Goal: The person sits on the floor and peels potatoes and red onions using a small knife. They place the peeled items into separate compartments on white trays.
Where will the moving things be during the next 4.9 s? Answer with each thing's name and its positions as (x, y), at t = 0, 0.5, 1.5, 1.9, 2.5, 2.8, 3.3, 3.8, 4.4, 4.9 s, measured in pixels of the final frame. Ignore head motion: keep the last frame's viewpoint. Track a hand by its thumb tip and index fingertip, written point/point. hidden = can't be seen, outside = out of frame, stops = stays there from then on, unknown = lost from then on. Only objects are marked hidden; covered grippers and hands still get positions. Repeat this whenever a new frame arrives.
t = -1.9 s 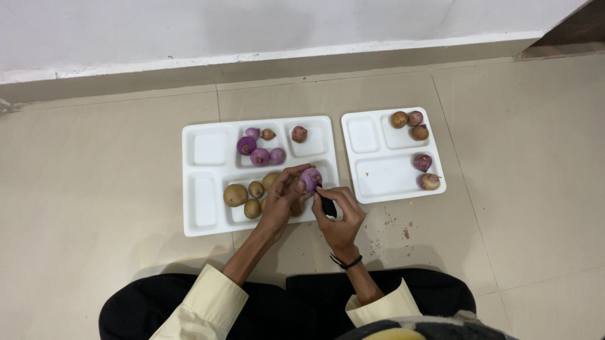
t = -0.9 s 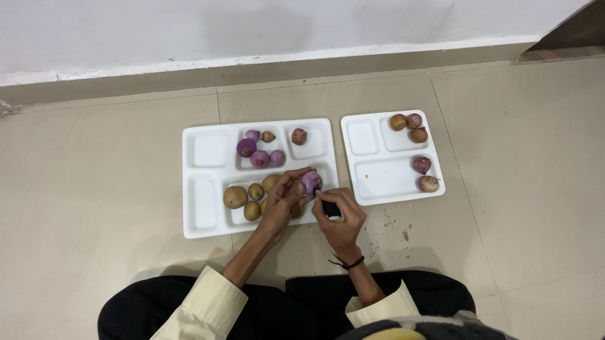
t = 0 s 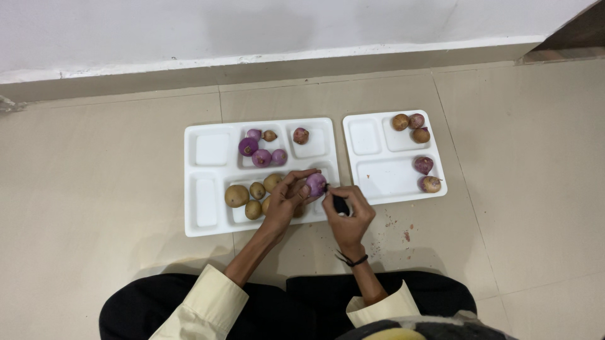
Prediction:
peeled purple onion: (316, 183) (319, 185) (316, 181) (314, 182) (318, 182) (306, 181) (282, 132) (282, 143) (282, 142) (288, 148)
small black knife: (339, 203) (337, 208) (335, 202) (337, 198) (339, 196) (337, 189) stops
left hand: (309, 186)/(316, 174) (313, 189)/(319, 175) (310, 185)/(314, 173) (306, 185)/(310, 174) (316, 191)/(312, 173) (312, 180)/(308, 174) (297, 134)/(273, 125) (293, 129)/(266, 136) (288, 148)/(276, 136) (270, 126)/(265, 111)
right hand: (329, 191)/(332, 188) (330, 195)/(331, 192) (325, 192)/(327, 188) (325, 189)/(326, 185) (330, 186)/(330, 182) stops

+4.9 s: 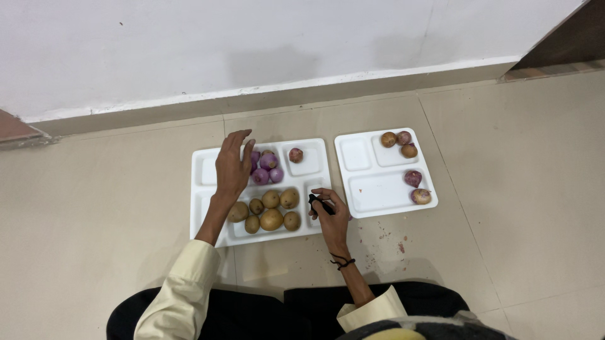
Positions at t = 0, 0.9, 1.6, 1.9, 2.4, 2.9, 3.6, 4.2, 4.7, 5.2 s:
small black knife: (321, 204) (337, 207) (393, 230) (404, 235) (419, 232) (419, 233) (410, 233) (367, 210) (328, 206) (319, 205)
pale tan and pink onion: (421, 196) (421, 196) (421, 196) (421, 196) (421, 196) (414, 195) (348, 213) (325, 212) (319, 214) (314, 208)
left hand: (256, 145)/(252, 132) (311, 195)/(309, 192) (357, 209)/(356, 204) (385, 205)/(391, 181) (400, 196)/(419, 181) (415, 210)/(419, 190) (345, 220)/(350, 202) (321, 220)/(325, 200) (313, 218)/(322, 202) (309, 213)/(318, 197)
right hand: (315, 202)/(312, 192) (337, 204)/(334, 196) (396, 224)/(393, 216) (409, 228)/(407, 220) (425, 228)/(426, 220) (426, 229)/(425, 220) (414, 228)/(410, 219) (358, 205)/(361, 199) (325, 208)/(325, 195) (322, 210)/(321, 198)

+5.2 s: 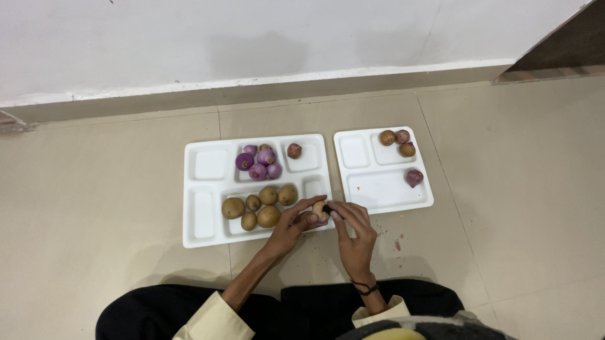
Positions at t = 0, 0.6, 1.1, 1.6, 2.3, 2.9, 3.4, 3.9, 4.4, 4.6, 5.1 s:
small black knife: (329, 210) (328, 211) (322, 211) (325, 210) (319, 219) (320, 219) (325, 215) stops
right hand: (331, 214)/(330, 202) (331, 218)/(328, 201) (323, 220)/(325, 199) (327, 220)/(329, 198) (321, 227)/(321, 204) (321, 226)/(320, 205) (325, 221)/(323, 204) (323, 223)/(320, 208) (332, 215)/(328, 203) (330, 220)/(325, 207) (327, 224)/(322, 210)

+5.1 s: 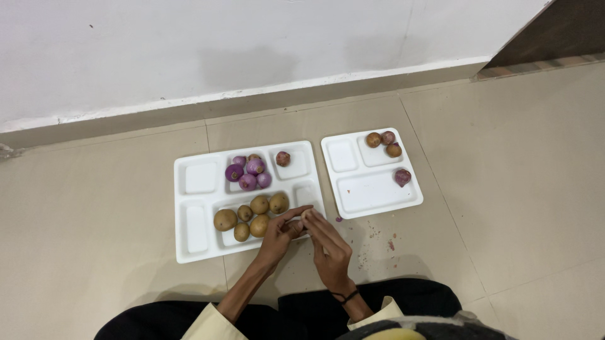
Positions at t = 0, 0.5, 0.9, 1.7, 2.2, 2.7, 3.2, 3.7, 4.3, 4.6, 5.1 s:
right hand: (313, 227)/(307, 213) (318, 224)/(316, 206) (314, 224)/(313, 208) (320, 222)/(320, 206) (316, 225)/(317, 208) stops

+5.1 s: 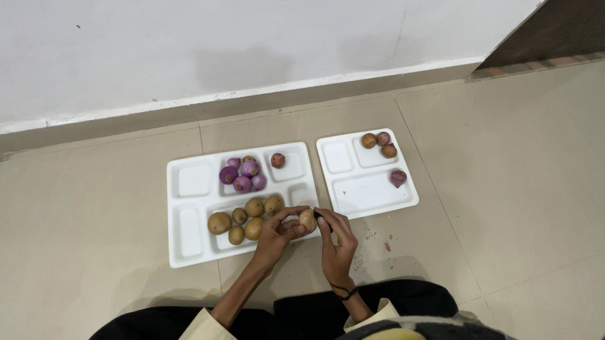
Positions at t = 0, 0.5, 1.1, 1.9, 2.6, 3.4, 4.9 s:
small black knife: (318, 215) (323, 224) (323, 224) (314, 226) (314, 216) (305, 218) (311, 214)

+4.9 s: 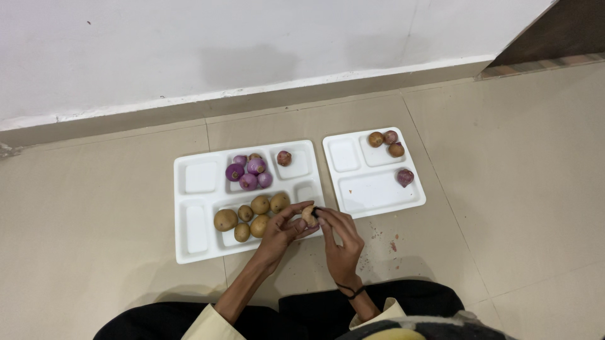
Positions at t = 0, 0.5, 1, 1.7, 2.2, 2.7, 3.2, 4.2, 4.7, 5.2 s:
small black knife: (317, 212) (316, 226) (317, 213) (301, 220) (316, 214) (328, 217) (325, 218) (318, 207) (323, 205) (326, 209)
right hand: (320, 221)/(320, 209) (313, 227)/(314, 219) (316, 225)/(316, 216) (311, 228)/(307, 219) (321, 222)/(316, 212) (323, 220)/(323, 209) (308, 230)/(318, 204) (323, 219)/(316, 201) (308, 226)/(311, 202) (308, 227)/(309, 205)

